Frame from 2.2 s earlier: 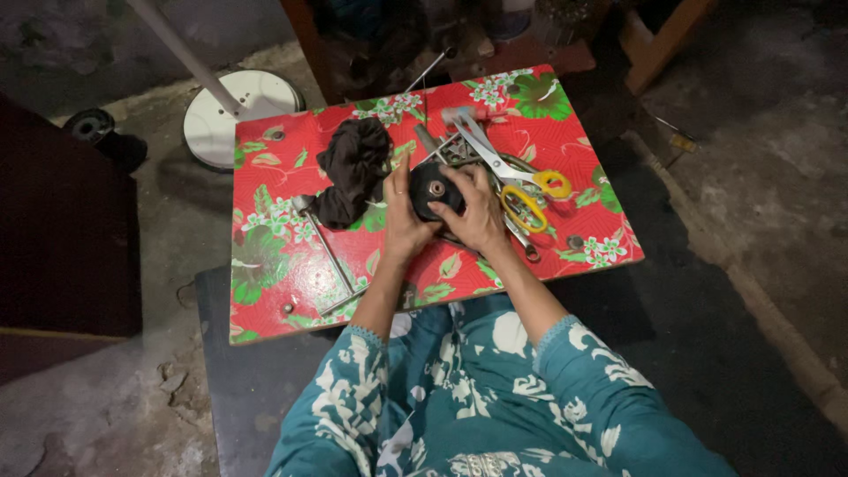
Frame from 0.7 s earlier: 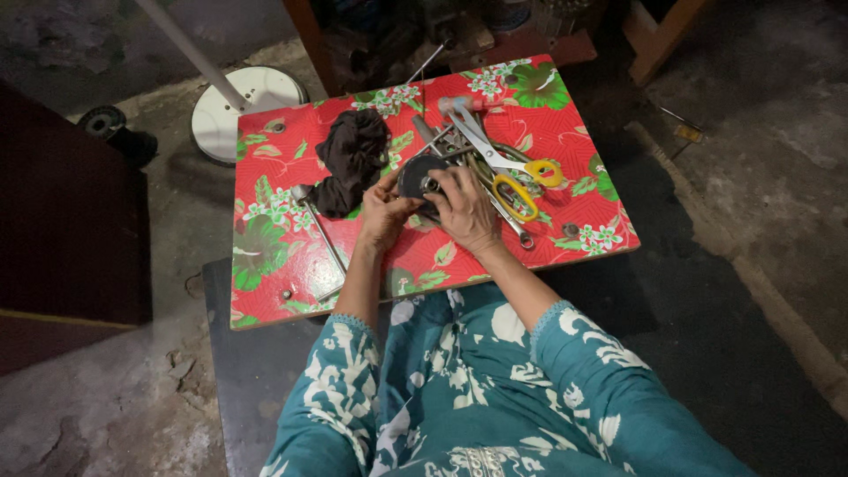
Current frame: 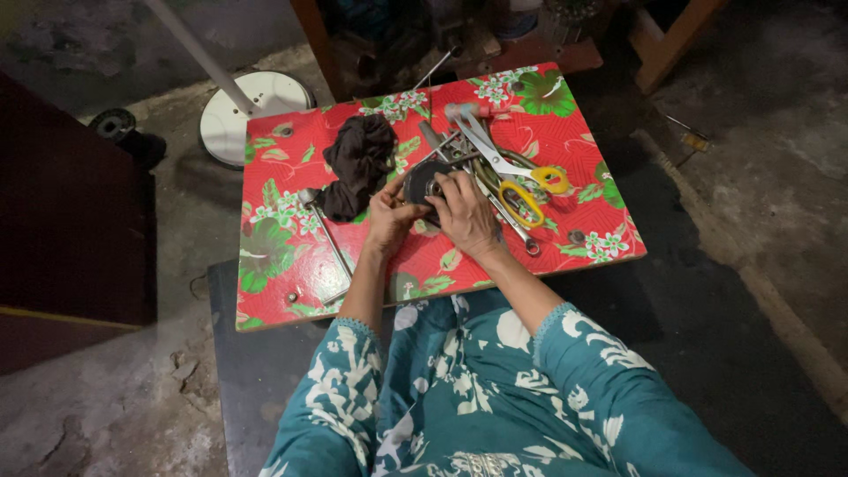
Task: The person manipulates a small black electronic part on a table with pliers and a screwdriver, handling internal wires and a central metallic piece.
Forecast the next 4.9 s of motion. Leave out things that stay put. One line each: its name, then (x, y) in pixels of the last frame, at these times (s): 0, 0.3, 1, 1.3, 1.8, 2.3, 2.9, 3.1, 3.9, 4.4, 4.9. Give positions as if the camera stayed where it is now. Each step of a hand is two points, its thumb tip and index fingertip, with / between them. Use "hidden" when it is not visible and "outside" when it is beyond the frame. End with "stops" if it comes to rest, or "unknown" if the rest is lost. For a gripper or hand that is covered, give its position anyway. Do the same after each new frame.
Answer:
right hand: (432, 199)/(439, 174) (427, 199)/(442, 169) (424, 198)/(443, 188) (433, 195)/(438, 182) (437, 202)/(441, 181) (438, 204)/(447, 200) (454, 198)/(452, 197) (459, 200)/(444, 178) (457, 195)/(452, 198) (460, 192)/(449, 186) (459, 196)/(444, 175)

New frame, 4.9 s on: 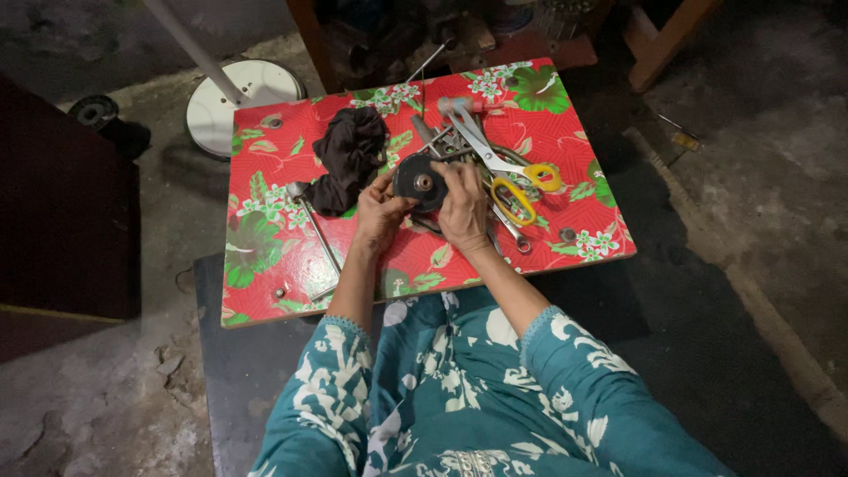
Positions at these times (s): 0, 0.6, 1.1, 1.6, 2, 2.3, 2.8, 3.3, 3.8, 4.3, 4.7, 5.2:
right hand: (454, 193)/(439, 171) (451, 193)/(448, 199) (449, 192)/(446, 195) (453, 193)/(443, 186) (451, 193)/(443, 188) (447, 196)/(441, 194) (422, 193)/(421, 173) (429, 189)/(432, 170) (422, 197)/(428, 170) (423, 193)/(432, 170) (423, 194)/(432, 171) (431, 189)/(443, 166)

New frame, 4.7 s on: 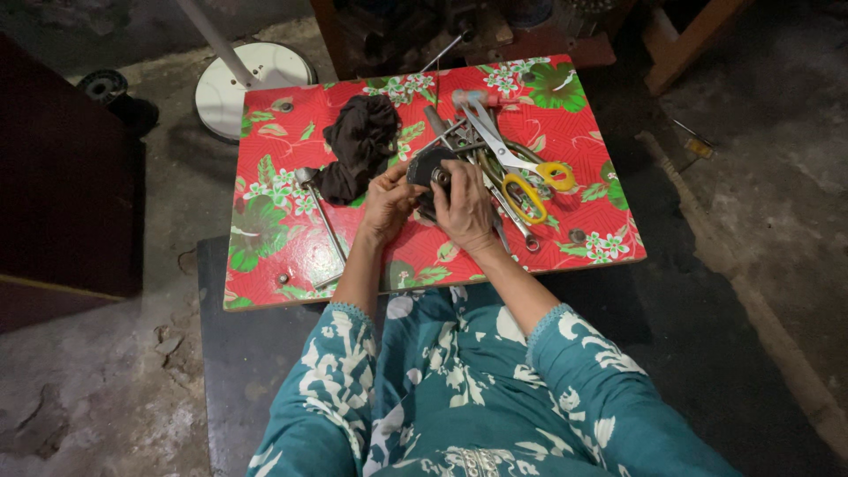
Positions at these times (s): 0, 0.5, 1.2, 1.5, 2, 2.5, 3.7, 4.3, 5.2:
right hand: (435, 183)/(446, 160) (443, 179)/(457, 156) (437, 187)/(437, 165) (432, 186)/(441, 163) (432, 184)/(445, 176) (453, 188)/(453, 184) (465, 183)/(455, 165) (461, 188)/(456, 189) (429, 232)/(439, 207)

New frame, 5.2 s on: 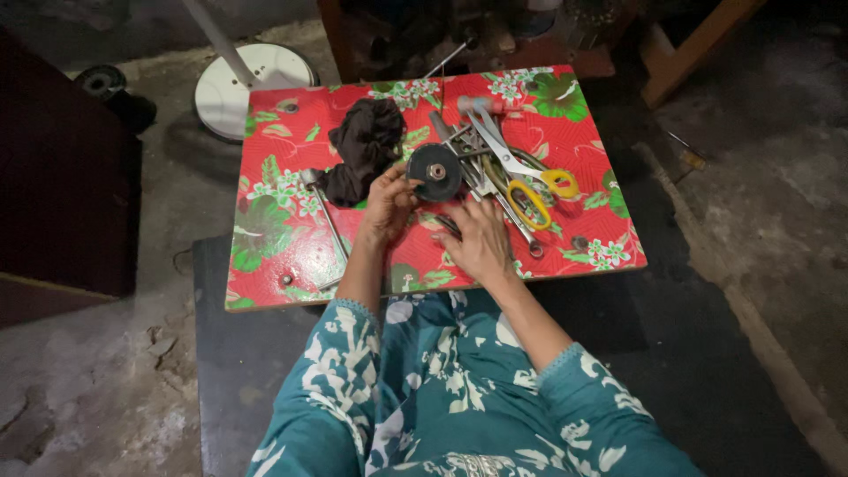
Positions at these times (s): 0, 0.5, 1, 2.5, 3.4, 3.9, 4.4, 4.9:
dark-handled pliers: (450, 225) (455, 183) (445, 183) (443, 183) hidden hidden (452, 187) (452, 186)
left hand: (410, 183)/(414, 165) (417, 186)/(418, 165) (419, 176)/(413, 162) stops
right hand: (437, 236)/(448, 211) (452, 175)/(453, 166) (441, 183)/(443, 180) (444, 181)/(440, 178) (442, 176)/(443, 177) (433, 188)/(435, 184) (443, 176)/(451, 181) (449, 183)/(446, 179)

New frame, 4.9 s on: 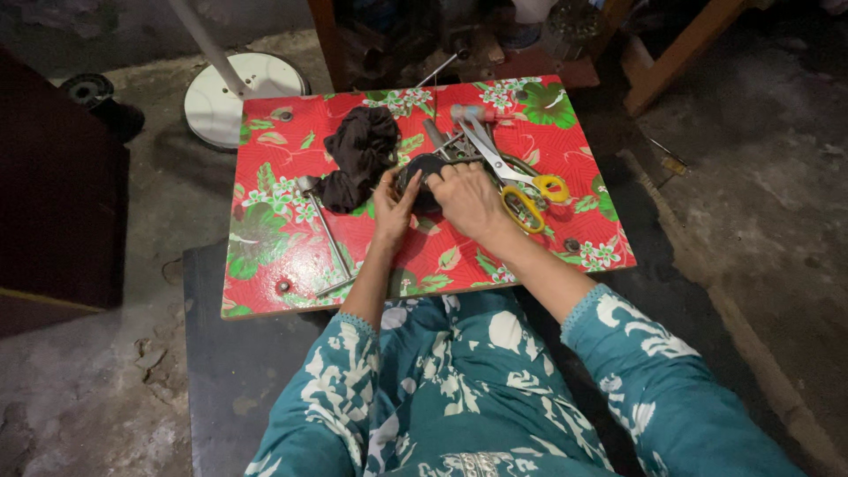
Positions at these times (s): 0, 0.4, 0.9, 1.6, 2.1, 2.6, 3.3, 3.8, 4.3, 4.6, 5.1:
left hand: (417, 180)/(411, 170) (419, 181)/(410, 168) (420, 182)/(413, 171) (425, 203)/(414, 167) (430, 208)/(421, 169) (426, 207)/(418, 170) (430, 207)/(421, 177) (428, 212)/(421, 179) (429, 204)/(421, 175) (431, 207)/(421, 177) (432, 211)/(425, 179)

